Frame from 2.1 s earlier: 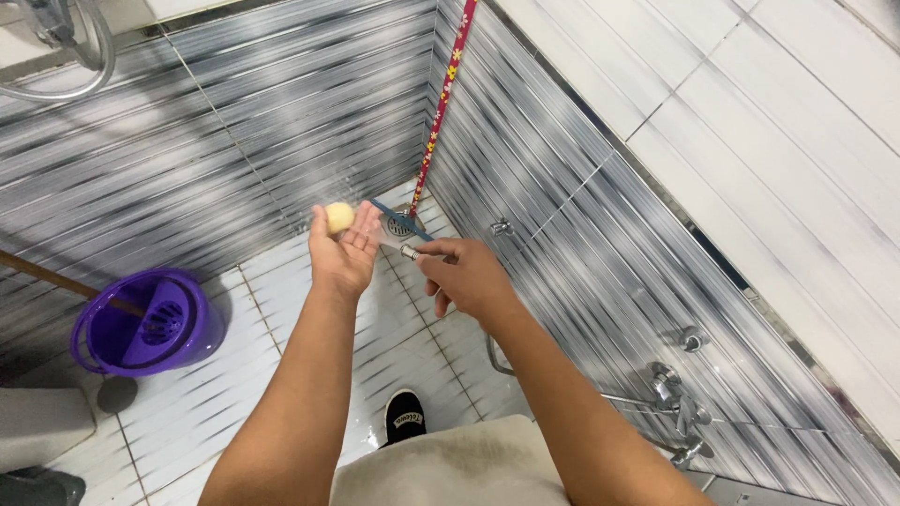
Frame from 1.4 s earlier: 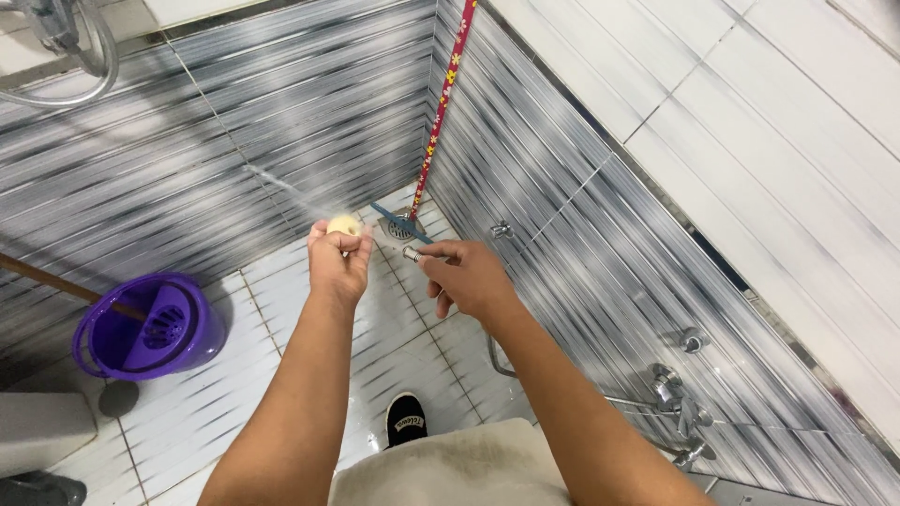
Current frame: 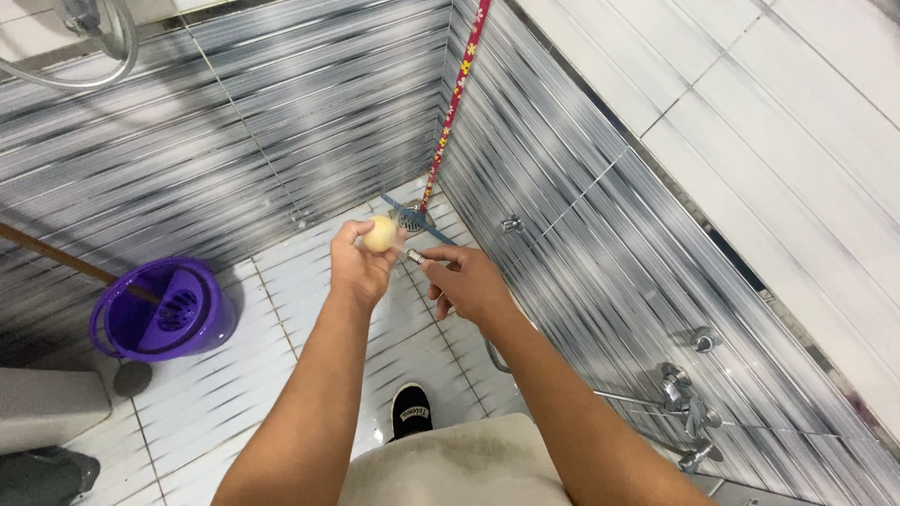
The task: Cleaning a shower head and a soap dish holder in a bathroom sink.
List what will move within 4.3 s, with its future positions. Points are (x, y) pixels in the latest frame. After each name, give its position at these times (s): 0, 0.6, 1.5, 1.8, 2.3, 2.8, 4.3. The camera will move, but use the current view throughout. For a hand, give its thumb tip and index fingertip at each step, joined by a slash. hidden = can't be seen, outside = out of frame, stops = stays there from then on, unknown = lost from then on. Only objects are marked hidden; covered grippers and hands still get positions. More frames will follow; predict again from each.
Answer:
cream ball knob with a hole: (378, 233) (380, 230) (393, 236) (401, 241) (407, 246) (438, 245) (457, 273)
flexible metal hose: (496, 360) (487, 347) (484, 353) (492, 359) (536, 370) (593, 368) (610, 386)
left hand: (365, 224)/(378, 219) (363, 216)/(380, 215) (380, 221)/(397, 222) (389, 228)/(406, 227) (396, 233)/(401, 232) (408, 241)/(441, 233) (452, 266)/(448, 258)
right hand: (423, 267)/(418, 258) (404, 248)/(409, 246) (410, 250)/(413, 250) (421, 257)/(423, 257) (485, 271)/(482, 267) (551, 271)/(542, 275) (567, 293)/(558, 292)

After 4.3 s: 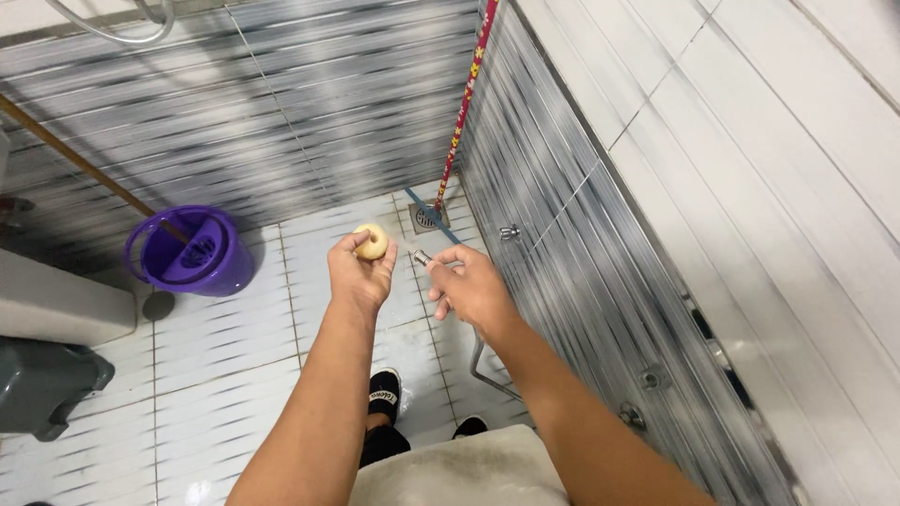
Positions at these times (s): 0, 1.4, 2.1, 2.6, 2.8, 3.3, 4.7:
cream ball knob with a hole: (370, 242) (363, 286) (351, 321) (398, 353) (398, 359) (374, 372) outside
flexible metal hose: (475, 372) (392, 331) (448, 376) (448, 376) (448, 376) (448, 376) hidden
chrome mixer tap lever: (593, 428) (593, 428) (593, 428) (568, 463) (562, 466) (554, 450) hidden
left hand: (362, 233)/(366, 227) (351, 268)/(369, 278) (343, 304)/(360, 318) (393, 337)/(403, 347) (394, 343)/(403, 353) (371, 366)/(372, 356) outside
right hand: (430, 267)/(431, 268) (379, 270)/(386, 273) (502, 438)/(503, 435) (502, 464)/(553, 462) (489, 466)/(546, 464) (495, 449)/(516, 435) outside

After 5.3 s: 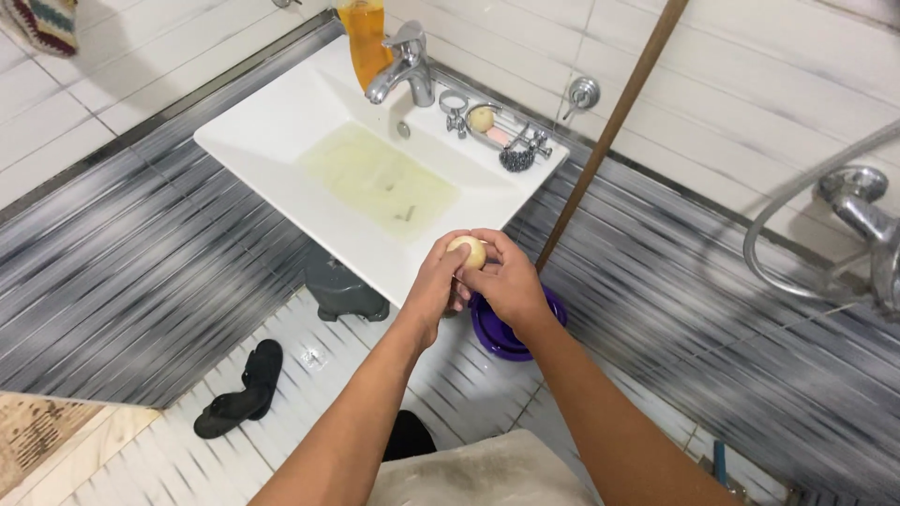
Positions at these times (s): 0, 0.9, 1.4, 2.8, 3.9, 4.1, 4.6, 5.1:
cream ball knob with a hole: (467, 253) (499, 190) (518, 142) (531, 137) stops
small metal rod: hidden hidden hidden hidden (374, 196) (378, 186) (396, 133) (397, 124)
small metal rod: hidden hidden hidden hidden hidden hidden (398, 151) (411, 136)
left hand: (462, 246)/(472, 237) (415, 160)/(427, 164) (416, 196)/(419, 194) (380, 201)/(386, 189) (358, 187)/(366, 177) (362, 178)/(367, 166) (396, 134)/(408, 139) (397, 126)/(410, 123)
right hand: (465, 274)/(466, 237) (453, 155)/(481, 146) (482, 113)/(503, 101) (421, 166)/(423, 154) (379, 199)/(377, 197) (380, 194)/(380, 191) (397, 147)/(405, 143) (412, 134)/(432, 122)

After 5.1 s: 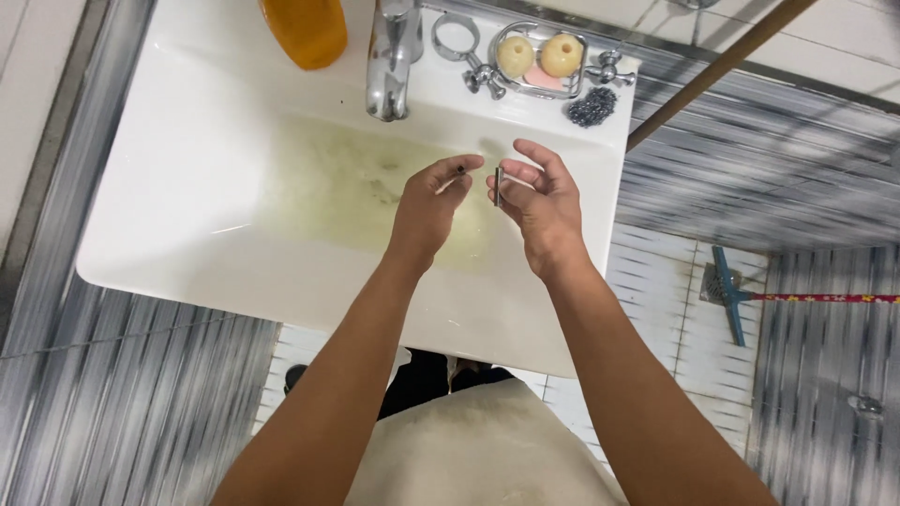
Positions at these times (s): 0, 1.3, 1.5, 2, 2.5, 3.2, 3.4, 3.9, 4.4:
small metal rod: (461, 171) (687, 220) (716, 217) (787, 329) outside outside outside outside outside
small metal rod: (498, 187) (705, 237) (731, 227) (803, 337) outside outside outside outside outside
left hand: (468, 178)/(480, 161) (679, 247)/(691, 203) (701, 232)/(722, 204) (773, 338)/(795, 322) outside outside outside outside outside
right hand: (507, 190)/(518, 150) (713, 248)/(714, 228) (725, 246)/(727, 229) (797, 350)/(790, 335) outside outside outside outside outside

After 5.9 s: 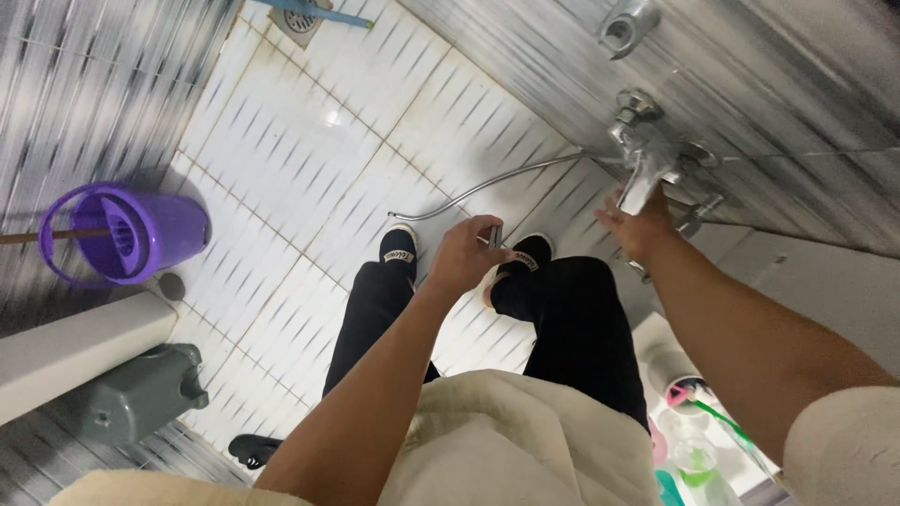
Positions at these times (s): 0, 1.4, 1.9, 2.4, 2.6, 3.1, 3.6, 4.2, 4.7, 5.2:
flexible metal hose: (488, 183) (470, 253) (469, 263) (557, 309) (546, 348) (535, 349) (517, 322) (517, 325) (456, 357) (421, 349)
small metal rod: (494, 236) (435, 275) hidden hidden hidden hidden hidden hidden hidden hidden
small metal rod: (499, 236) (441, 275) hidden hidden hidden hidden hidden hidden hidden hidden
left hand: (513, 256)/(499, 224) (454, 292)/(443, 266) (428, 240)/(437, 232) (410, 217)/(442, 189) (480, 189)/(519, 156) (454, 300)/(471, 275) (458, 262)/(471, 270) (381, 139)/(423, 140) (441, 234)/(464, 208) (317, 241)/(352, 200)
right hand: (635, 187)/(644, 178) (481, 236)/(493, 234) (498, 242)/(489, 247) (585, 295)/(575, 300) (592, 317)/(583, 316) (542, 325)/(531, 320) (547, 306)/(529, 306) (568, 313)/(572, 339) (544, 240)/(545, 232) (455, 244)/(395, 273)

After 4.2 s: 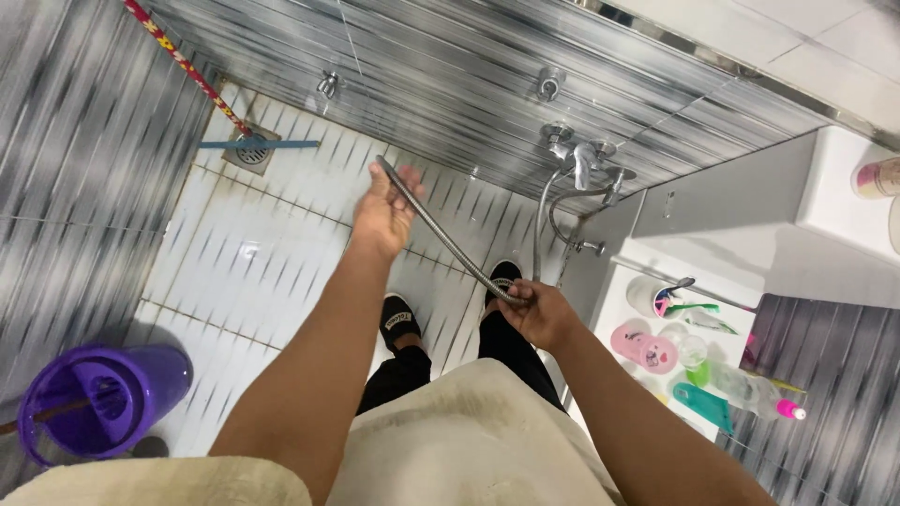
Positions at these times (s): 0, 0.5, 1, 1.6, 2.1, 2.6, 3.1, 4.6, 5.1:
flexible metal hose: (485, 281) (446, 289) (421, 278) (432, 300) (459, 263) (488, 267) (494, 261) (456, 281) (435, 341)
small metal rod: hidden hidden hidden hidden hidden hidden hidden (314, 259) (224, 266)
small metal rod: hidden hidden hidden hidden hidden hidden hidden (318, 251) (229, 258)
chrome mixer tap lever: (582, 167) (582, 167) (582, 167) (582, 167) (582, 167) (576, 192) (583, 193) (591, 208) (591, 208)
left hand: (372, 166)/(397, 171) (421, 195)/(432, 187) (346, 206)/(360, 199) (349, 185)/(371, 179) (442, 202)/(436, 199) (470, 215)/(461, 219) (480, 220)/(470, 225) (290, 253)/(300, 237) (191, 272)/(204, 247)
right hand: (522, 279)/(529, 293) (489, 217)/(489, 220) (430, 189)/(396, 227) (435, 267)/(420, 304) (529, 239)/(517, 246) (582, 205)/(573, 214) (583, 213)/(576, 217) (383, 228)/(380, 232) (309, 294)/(318, 289)

